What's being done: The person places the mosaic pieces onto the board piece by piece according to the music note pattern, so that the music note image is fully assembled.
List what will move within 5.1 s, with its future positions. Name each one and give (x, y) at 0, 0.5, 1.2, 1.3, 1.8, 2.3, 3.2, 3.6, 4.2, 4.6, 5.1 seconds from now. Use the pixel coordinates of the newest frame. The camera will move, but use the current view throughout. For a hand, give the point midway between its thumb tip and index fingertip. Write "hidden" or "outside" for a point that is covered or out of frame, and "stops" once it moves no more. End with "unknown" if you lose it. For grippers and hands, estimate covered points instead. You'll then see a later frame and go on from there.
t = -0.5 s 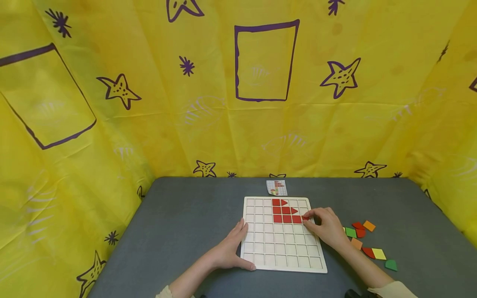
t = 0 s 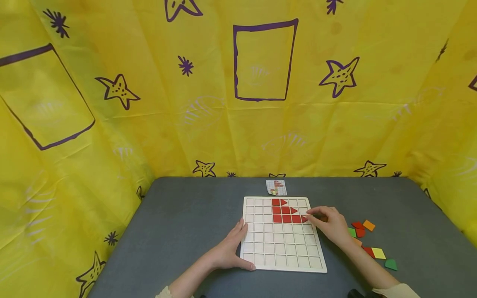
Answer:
orange square tile: (326, 221) (326, 221) (324, 221) (323, 221) (311, 219) (292, 224) (278, 226) stops
right hand: (307, 217) (327, 219) (324, 223) (323, 222) (311, 222) (291, 228) (278, 233) (286, 228) (332, 228) (345, 233) (345, 234)

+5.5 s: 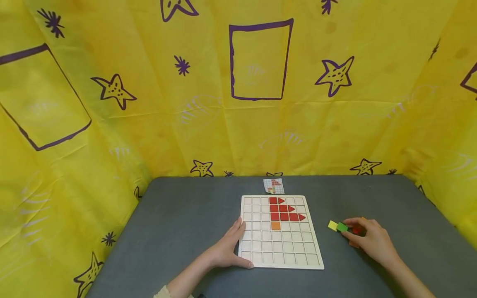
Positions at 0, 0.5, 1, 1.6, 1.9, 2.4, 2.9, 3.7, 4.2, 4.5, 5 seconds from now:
light green square tile: (342, 227) (313, 228) (284, 234) (276, 235) stops
orange square tile: (365, 222) (365, 222) (365, 222) (365, 222) (365, 222) (365, 222) (364, 221) (363, 221) (341, 223) (326, 226) (294, 239)
right hand: (340, 230) (312, 230) (284, 238) (277, 241) (282, 238) (319, 231) (361, 225) (365, 224) (343, 227) (327, 230) (295, 244)

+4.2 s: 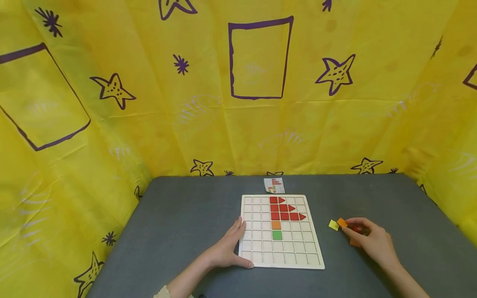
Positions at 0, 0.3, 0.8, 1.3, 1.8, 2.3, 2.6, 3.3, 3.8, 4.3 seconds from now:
orange square tile: (342, 223) (326, 226) (294, 239) (279, 247) stops
red quarter-circle tile: (358, 229) (358, 229) (358, 229) (358, 229) (358, 229) (358, 229) (358, 229) (357, 229) (358, 229) (342, 229)
right hand: (344, 226) (328, 230) (295, 244) (281, 252) (279, 251) (295, 247) (327, 236) (357, 231) (357, 233) (340, 233)

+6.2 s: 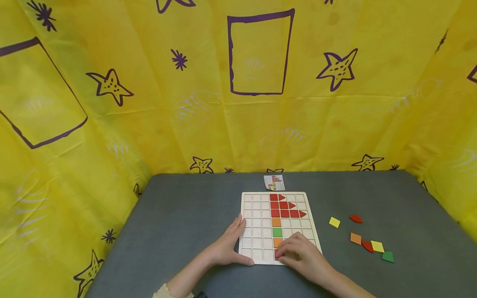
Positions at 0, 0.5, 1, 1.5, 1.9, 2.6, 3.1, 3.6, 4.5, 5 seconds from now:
yellow square tile: (335, 222) (335, 222) (335, 222) (334, 221) (333, 221) (288, 235) (269, 243) stops
right hand: (276, 262) (290, 249) (322, 233) (336, 226) (335, 226) (289, 241) (270, 249) (269, 249) (323, 243) (365, 246)

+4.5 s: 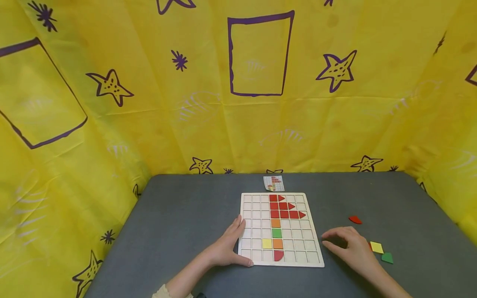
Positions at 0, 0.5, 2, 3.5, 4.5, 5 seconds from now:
yellow square tile: (377, 248) (376, 246) (330, 237) (266, 254) stops
right hand: (322, 243) (364, 247) (328, 239) (264, 262) (312, 243) (347, 240)

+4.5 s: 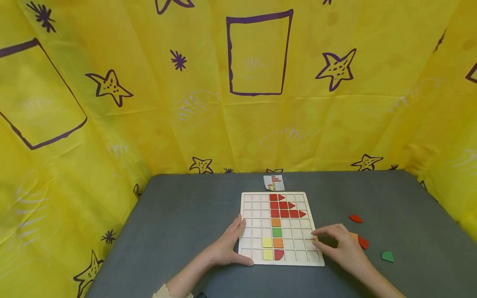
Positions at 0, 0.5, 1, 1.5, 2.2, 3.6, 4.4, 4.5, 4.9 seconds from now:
pale orange square tile: (354, 236) (353, 237) (352, 236) (335, 234) (290, 237) (257, 243) stops
right hand: (312, 242) (347, 239) (351, 240) (335, 236) (289, 241) (275, 244) (359, 250) (369, 252) (385, 259)

